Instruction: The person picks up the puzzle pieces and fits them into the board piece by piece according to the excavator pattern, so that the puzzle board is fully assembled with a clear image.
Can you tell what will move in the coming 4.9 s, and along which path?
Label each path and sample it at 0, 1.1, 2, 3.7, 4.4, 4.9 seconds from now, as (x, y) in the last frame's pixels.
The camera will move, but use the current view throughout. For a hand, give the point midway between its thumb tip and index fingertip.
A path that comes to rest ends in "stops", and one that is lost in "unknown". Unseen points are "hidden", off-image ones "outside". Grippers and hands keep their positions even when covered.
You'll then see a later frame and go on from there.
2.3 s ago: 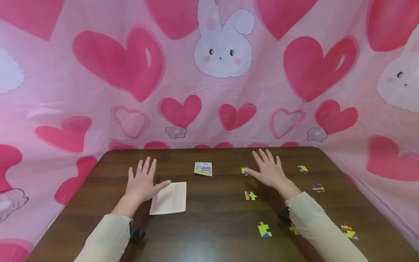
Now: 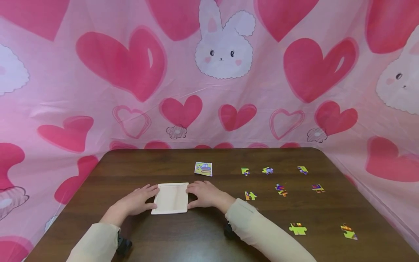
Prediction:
square wooden puzzle board: (171, 199) (212, 202) stops
green and yellow corner puzzle piece: (245, 171) (245, 171) (245, 171) (245, 169) (223, 172) (207, 191)
left hand: (157, 202) (198, 209) (201, 210) unknown
right hand: (186, 202) (226, 207) (238, 176) (249, 171) (227, 175) (210, 192)

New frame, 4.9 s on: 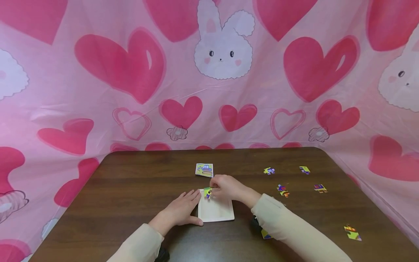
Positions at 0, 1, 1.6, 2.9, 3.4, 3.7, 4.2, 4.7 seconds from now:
green and blue cab puzzle piece: (269, 171) (269, 171) (269, 171) (268, 171) (268, 171) (268, 171) (263, 168) (238, 172)
right hand: (211, 194) (208, 198) (208, 198) (269, 171) (272, 173) (272, 174) (266, 171) (241, 176)

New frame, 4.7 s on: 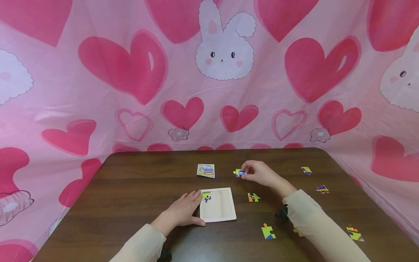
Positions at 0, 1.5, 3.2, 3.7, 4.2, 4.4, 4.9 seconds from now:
green and blue cab puzzle piece: (239, 172) (216, 195) stops
right hand: (243, 176) (216, 198) (254, 160) (295, 152) (310, 164) (310, 169) (310, 175)

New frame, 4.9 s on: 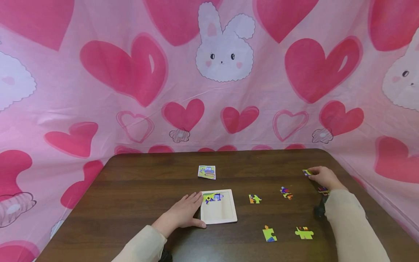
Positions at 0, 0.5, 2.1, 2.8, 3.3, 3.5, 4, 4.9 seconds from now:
green and purple corner puzzle piece: (306, 172) (307, 173) (251, 171) (227, 192) (226, 195) stops
right hand: (312, 176) (312, 176) (254, 176) (228, 198) (225, 201) (225, 202) (224, 203) (239, 192)

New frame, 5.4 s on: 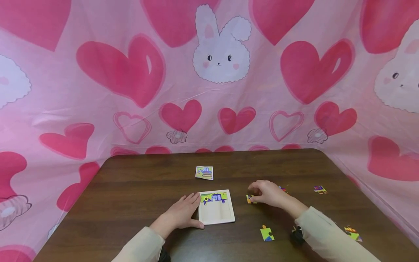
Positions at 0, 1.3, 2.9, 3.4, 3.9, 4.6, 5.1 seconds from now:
green and orange edge puzzle piece: (251, 199) (249, 194) (207, 205) stops
right hand: (250, 198) (252, 198) (206, 211) (207, 208) (236, 187) (279, 187) (287, 196)

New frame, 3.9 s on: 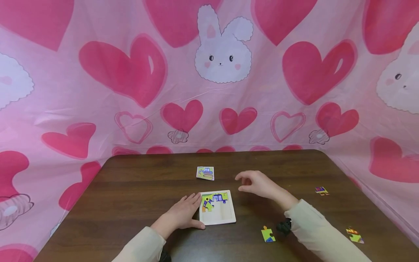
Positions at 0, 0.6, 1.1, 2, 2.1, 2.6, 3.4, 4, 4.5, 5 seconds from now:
purple and orange center puzzle piece: (284, 192) (284, 192) (284, 193) (273, 190) (266, 189) (231, 195) (216, 205) stops
right hand: (237, 188) (280, 188) (288, 197) (277, 193) (270, 192) (235, 199) (219, 208) (218, 210) (218, 209) (243, 188)

